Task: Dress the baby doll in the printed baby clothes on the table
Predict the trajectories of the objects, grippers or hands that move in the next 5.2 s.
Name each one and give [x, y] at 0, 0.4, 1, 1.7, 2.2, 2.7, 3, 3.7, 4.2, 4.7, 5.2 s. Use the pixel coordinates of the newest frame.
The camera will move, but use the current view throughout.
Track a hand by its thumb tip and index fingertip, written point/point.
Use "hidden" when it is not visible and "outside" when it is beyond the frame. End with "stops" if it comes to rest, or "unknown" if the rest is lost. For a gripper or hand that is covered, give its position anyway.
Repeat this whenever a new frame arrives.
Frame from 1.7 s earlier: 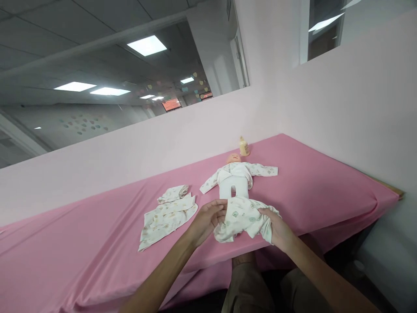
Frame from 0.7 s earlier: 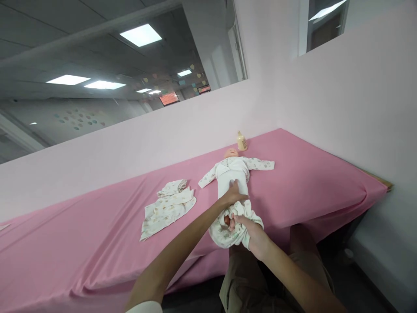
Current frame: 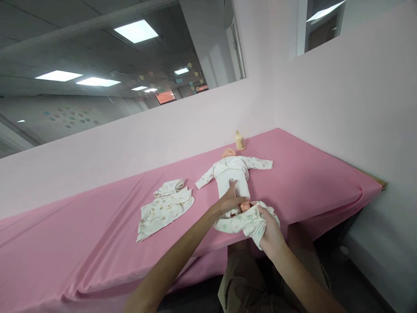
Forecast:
printed white baby pants: [251, 222] [244, 214] [245, 210] [243, 207] [246, 208] [238, 204] [237, 206] [234, 207] [236, 200] [236, 197] [235, 195]
left hand: [250, 199]/[241, 183] [251, 195]/[245, 185] [245, 218]/[247, 201] [238, 204]/[243, 204] [252, 211]/[246, 191] [242, 203]/[240, 187] [239, 203]/[242, 188] [222, 210]/[217, 212] [218, 184]/[216, 188] [219, 183]/[220, 187] [219, 179]/[220, 180]
right hand: [255, 205]/[257, 205] [247, 194]/[248, 199] [246, 194]/[244, 199] [245, 218]/[241, 211] [257, 214]/[251, 215] [253, 205]/[250, 205] [257, 191]/[255, 189] [249, 197]/[249, 196] [251, 180]/[252, 181] [241, 172]/[241, 174] [229, 173]/[230, 174]

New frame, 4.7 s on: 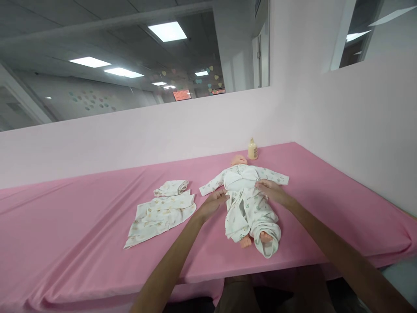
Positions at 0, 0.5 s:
right hand: [257, 187]/[255, 188] [243, 185]/[243, 186]

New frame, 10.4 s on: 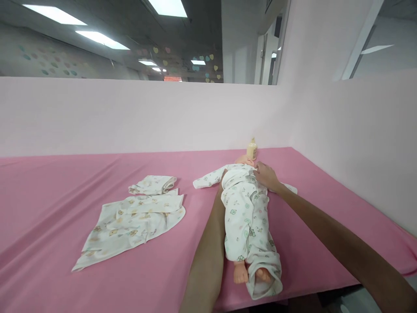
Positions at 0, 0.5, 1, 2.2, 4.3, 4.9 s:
printed white baby pants: [248, 222] [249, 226] [251, 223] [251, 225] [249, 230] [247, 230]
right hand: [256, 171]/[254, 171] [233, 179]/[237, 185] [233, 170]/[233, 175] [235, 172]/[236, 175] [232, 185]/[230, 186] [228, 187]/[228, 188]

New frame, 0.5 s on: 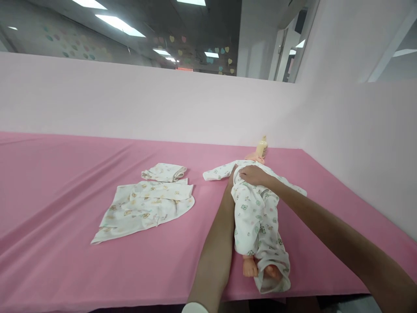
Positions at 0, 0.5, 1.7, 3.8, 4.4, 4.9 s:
right hand: [243, 174]/[247, 181] [243, 166]/[242, 170] [245, 168]/[246, 171] [243, 181]/[240, 181] [238, 182]/[237, 183] [268, 175]/[261, 164]

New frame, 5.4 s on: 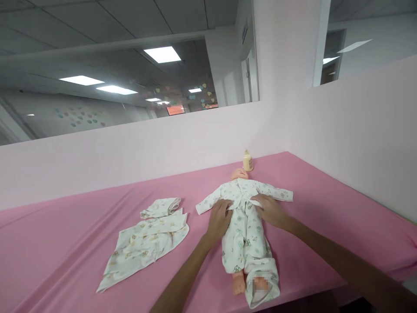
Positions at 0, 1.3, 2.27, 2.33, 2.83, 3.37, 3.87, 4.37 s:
left hand: [228, 210]/[233, 208] [221, 207]/[222, 207] [220, 211]/[221, 207] [218, 211]/[219, 208] [219, 214]/[218, 220] [221, 207]/[222, 216] [222, 221]/[222, 225] [230, 211]/[232, 213]
right hand: [259, 205]/[250, 201] [263, 206]/[260, 205] [254, 211]/[251, 210] [255, 210]/[252, 210] [255, 211]/[251, 211] [255, 211]/[251, 211] stops

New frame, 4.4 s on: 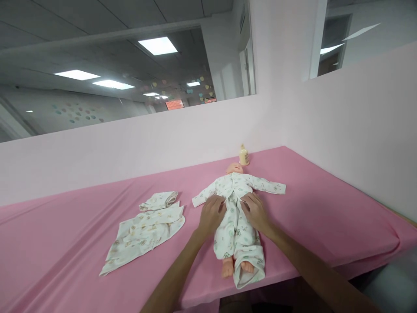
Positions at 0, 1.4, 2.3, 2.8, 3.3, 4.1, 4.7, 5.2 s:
left hand: [222, 204]/[224, 206] [209, 197]/[212, 198] stops
right hand: [243, 201]/[240, 206] [260, 189]/[259, 188] [262, 186]/[257, 188] [261, 185]/[256, 188] [258, 186]/[253, 188] [255, 186]/[251, 187] stops

